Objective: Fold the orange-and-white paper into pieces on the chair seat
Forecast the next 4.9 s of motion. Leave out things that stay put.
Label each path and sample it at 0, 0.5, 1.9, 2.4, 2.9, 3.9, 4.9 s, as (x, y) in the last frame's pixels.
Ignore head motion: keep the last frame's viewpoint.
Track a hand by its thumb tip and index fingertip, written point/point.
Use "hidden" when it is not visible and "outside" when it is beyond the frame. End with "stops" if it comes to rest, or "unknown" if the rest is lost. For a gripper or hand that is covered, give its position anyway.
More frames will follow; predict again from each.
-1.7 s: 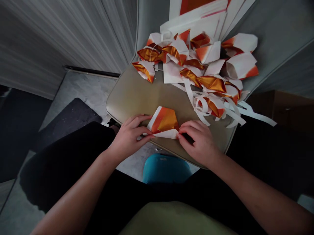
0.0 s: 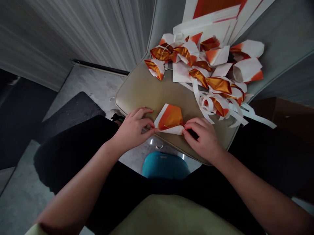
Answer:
orange-and-white folded paper: (170, 120) (170, 119) (169, 119) (168, 119) (168, 117) (167, 113) (161, 120)
left hand: (157, 129)/(153, 129) (158, 126)/(156, 123) (171, 148)/(182, 136) (172, 149)/(181, 136) (173, 149)/(178, 132) (163, 123)/(163, 122) (153, 117)/(159, 116)
right hand: (184, 129)/(183, 131) (184, 129)/(183, 131) (183, 130)/(181, 129) (183, 129)/(180, 129) (183, 129)/(179, 127) (176, 134)/(173, 125) (171, 120)/(165, 109)

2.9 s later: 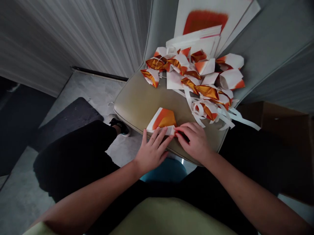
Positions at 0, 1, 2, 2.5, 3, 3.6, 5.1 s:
orange-and-white folded paper: (163, 122) (162, 118) (157, 125) (156, 122) (156, 122) (156, 122) (156, 116)
left hand: (168, 152)/(172, 136) (158, 128)/(158, 127) (149, 122)/(155, 121) (154, 129)/(158, 122) (152, 140)/(153, 128) (153, 137)/(154, 127) (148, 123)/(149, 125)
right hand: (177, 133)/(174, 131) (171, 138)/(168, 129) (166, 125)/(160, 115) (165, 126)/(162, 121) (170, 132)/(163, 124) (174, 127)/(169, 124) (163, 123)/(161, 119)

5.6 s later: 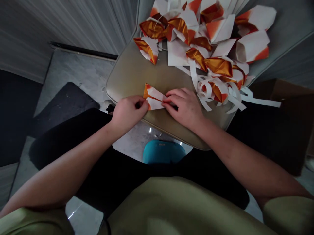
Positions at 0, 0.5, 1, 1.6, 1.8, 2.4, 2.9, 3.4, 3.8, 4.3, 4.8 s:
left hand: (145, 103)/(146, 109) (145, 104)/(143, 106) (149, 105)/(154, 95) (148, 106)/(157, 99) stops
right hand: (163, 104)/(163, 103) (165, 105)/(163, 103) (164, 104)/(162, 103) (165, 126)/(165, 107) (168, 124)/(169, 104) (173, 120)/(170, 105) (171, 119)/(168, 103) (174, 118)/(171, 103) (170, 119)/(170, 104) (174, 121)/(175, 103) (174, 116)/(174, 99)

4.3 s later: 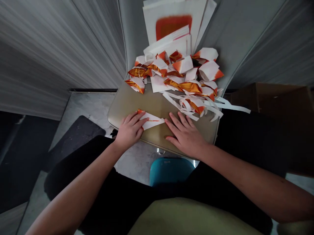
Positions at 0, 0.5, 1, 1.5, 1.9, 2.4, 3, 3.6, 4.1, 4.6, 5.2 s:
orange-and-white folded paper: (150, 120) (150, 121) (151, 123) (155, 126) (157, 125) (158, 127) (159, 126) (160, 129) (159, 132) (160, 133) (162, 146)
left hand: (141, 126)/(148, 119) (142, 127)/(148, 120) (144, 128)/(147, 122) (153, 131)/(152, 127) (146, 126)/(148, 122) (152, 128)/(152, 123) (152, 126)/(154, 126) (151, 130)/(150, 130) (148, 138)/(155, 133) (150, 145)/(157, 137) (154, 153)/(159, 150)
right hand: (167, 137)/(165, 120) (166, 131)/(163, 117) (166, 122)/(164, 118) (159, 124)/(163, 121) (161, 120)/(159, 115) (159, 120)/(157, 119) (163, 127)/(161, 124) (164, 133)/(162, 130) (168, 134)/(163, 134) (167, 147)/(162, 133) (168, 161)/(163, 153)

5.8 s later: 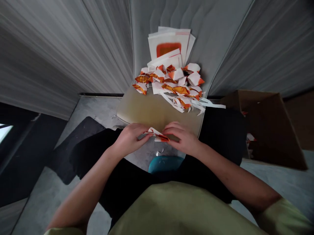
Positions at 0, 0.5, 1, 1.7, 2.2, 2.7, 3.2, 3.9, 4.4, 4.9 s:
orange-and-white folded paper: (158, 135) (158, 117) (160, 121) (160, 119) (160, 119) (159, 118) (161, 119) (161, 121) (154, 126) (165, 101)
left hand: (151, 134)/(153, 133) (154, 115)/(156, 115) (151, 124)/(157, 118) (159, 122)/(160, 116) (164, 127)/(162, 122) (165, 130)/(164, 124) (158, 120)/(160, 116) (158, 128)/(158, 119) (153, 129)/(152, 129) (168, 106)/(163, 108)
right hand: (163, 138)/(161, 136) (163, 117)/(163, 116) (169, 118)/(164, 120) (163, 116)/(162, 115) (164, 116)/(163, 115) (164, 117)/(162, 117) (164, 121)/(161, 115) (169, 118)/(165, 110) (175, 118)/(171, 113) (167, 100)/(168, 103)

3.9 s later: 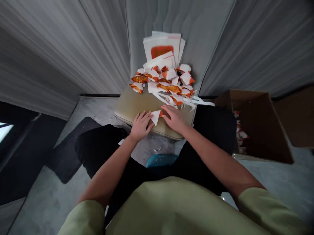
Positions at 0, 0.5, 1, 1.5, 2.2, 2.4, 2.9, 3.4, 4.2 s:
orange-and-white folded paper: (156, 117) (148, 121) (158, 98) (159, 89) (161, 97) (162, 96) (161, 97) (164, 102) (166, 100)
left hand: (153, 123)/(153, 115) (147, 124)/(147, 124) (160, 101)/(157, 104) (156, 87)/(157, 81) (160, 98)/(159, 94) (163, 100)/(164, 96) (161, 97)/(162, 96) (161, 103)/(166, 103) (163, 104)/(168, 104)
right hand: (163, 114)/(159, 107) (167, 113)/(164, 109) (160, 97)/(161, 100) (162, 86)/(157, 89) (158, 92)/(155, 97) (159, 92)/(155, 96) (159, 91)/(156, 96) (161, 96)/(159, 103) (165, 99)/(164, 104)

